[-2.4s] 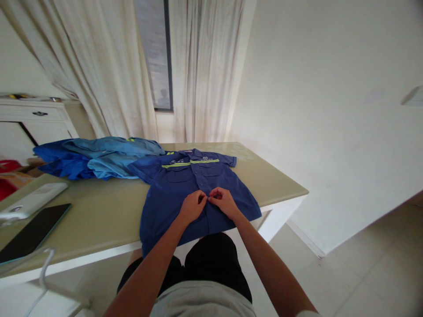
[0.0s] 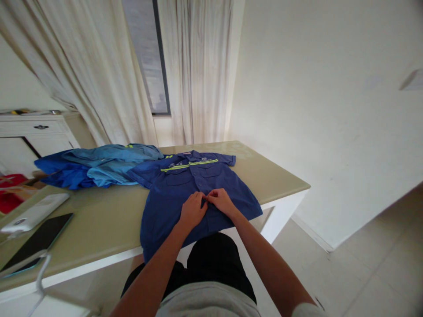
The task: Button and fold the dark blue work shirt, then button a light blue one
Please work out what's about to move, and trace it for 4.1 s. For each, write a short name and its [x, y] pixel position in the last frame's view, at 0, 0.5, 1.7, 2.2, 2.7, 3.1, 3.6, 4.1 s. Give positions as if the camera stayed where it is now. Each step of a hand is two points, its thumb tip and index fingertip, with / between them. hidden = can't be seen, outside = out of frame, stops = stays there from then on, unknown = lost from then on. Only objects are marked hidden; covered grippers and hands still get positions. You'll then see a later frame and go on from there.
left hand: [205, 202]/[206, 200] [205, 198]/[205, 199] [149, 180]/[138, 177] [139, 176]/[139, 169] [149, 173]/[146, 170] [149, 172]/[147, 171] [185, 156]/[185, 151] [189, 169]/[193, 166]
right hand: [206, 197]/[207, 200] [207, 194]/[206, 198] [196, 182]/[199, 179] [198, 151]/[197, 148] [201, 158]/[199, 155] [207, 157]/[203, 156] [207, 154]/[202, 156] [201, 150]/[198, 148]

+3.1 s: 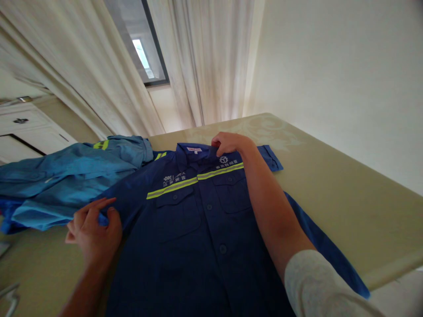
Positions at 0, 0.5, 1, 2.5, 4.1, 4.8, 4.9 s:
dark blue work shirt: [206, 225] [207, 224] [204, 228] [211, 225] [214, 230] [215, 233] [215, 234]
left hand: [111, 208]/[112, 200] [182, 158]/[182, 147] [189, 183]/[196, 174] [233, 154]/[227, 157] [228, 146]/[230, 153] [241, 157]/[238, 152] [239, 156]/[235, 152]
right hand: [219, 156]/[213, 152] [220, 150]/[212, 152] [209, 143]/[205, 138] [264, 157]/[260, 152] unknown

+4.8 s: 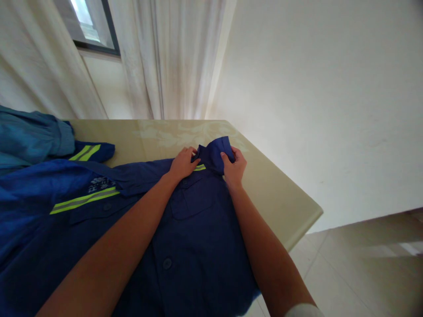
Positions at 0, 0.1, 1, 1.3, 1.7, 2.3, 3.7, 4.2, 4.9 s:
dark blue work shirt: [162, 242] [162, 243] [163, 242] [163, 242] [163, 243] [163, 242] [152, 257] [142, 263] [148, 268]
left hand: [199, 158]/[197, 152] [197, 157]/[194, 152] [188, 149]/[189, 149] [188, 150]/[190, 152] [188, 155]/[190, 154] [184, 157]/[188, 155] outside outside [71, 265]/[93, 226]
right hand: [223, 153]/[226, 147] [218, 157]/[218, 149] [190, 185]/[193, 186] [194, 187]/[200, 189] [191, 186]/[200, 191] [197, 196]/[202, 196] [192, 173]/[193, 164] [95, 180]/[110, 164] [109, 161]/[108, 156]

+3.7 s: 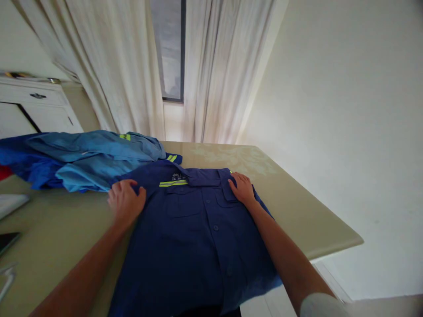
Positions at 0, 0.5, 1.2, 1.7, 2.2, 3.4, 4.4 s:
left hand: [144, 186]/[138, 182] [144, 183]/[134, 177] [169, 212]/[178, 196] [164, 204]/[165, 204] [148, 197]/[150, 195] [175, 210]/[179, 200] [160, 189]/[161, 188]
right hand: [230, 180]/[230, 174] [177, 174]/[183, 167] [182, 165]/[181, 162] [189, 166]/[182, 167] [182, 167]/[179, 163] [176, 170]/[175, 169] [178, 163]/[179, 158]

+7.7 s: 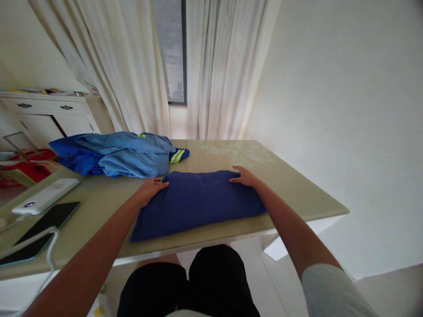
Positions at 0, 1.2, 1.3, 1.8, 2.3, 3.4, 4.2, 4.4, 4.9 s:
dark blue work shirt: [202, 201] [243, 204] [248, 182] [241, 165] [280, 167] [262, 160] [264, 155] stops
left hand: [170, 181]/[164, 181] [221, 188]/[218, 186] [227, 181]/[224, 180] [202, 183]/[202, 179] [192, 184]/[192, 181] [191, 185]/[192, 182] [191, 186]/[193, 182] [191, 184]/[193, 179] [146, 148]/[148, 147]
right hand: [230, 181]/[231, 168] [257, 170]/[252, 167] [248, 152]/[244, 144] [215, 169]/[223, 162] [260, 167]/[257, 162] [235, 157]/[231, 152] [242, 157]/[242, 153] [227, 176]/[224, 169] [220, 189]/[217, 179]

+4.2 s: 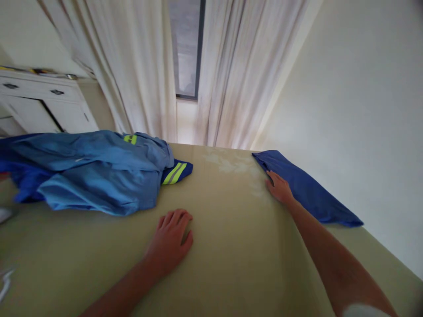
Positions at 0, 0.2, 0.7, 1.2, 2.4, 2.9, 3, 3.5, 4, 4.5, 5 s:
dark blue work shirt: [303, 188] [315, 205] stops
light blue work shirt: [102, 172] [102, 172] [109, 171] hidden [197, 269] [196, 237] [199, 240] [193, 249] [195, 300] outside outside
left hand: [188, 232]/[192, 222] [188, 230]/[192, 219] [126, 163]/[131, 159] unknown
right hand: [264, 181]/[263, 174] [243, 215]/[238, 199] [233, 243]/[228, 221] [231, 214]/[210, 212] [214, 218]/[210, 216] [283, 190]/[281, 185] [274, 198]/[274, 192] [230, 240]/[232, 208] [295, 305]/[280, 278] [208, 211]/[213, 186] [222, 222]/[221, 210]

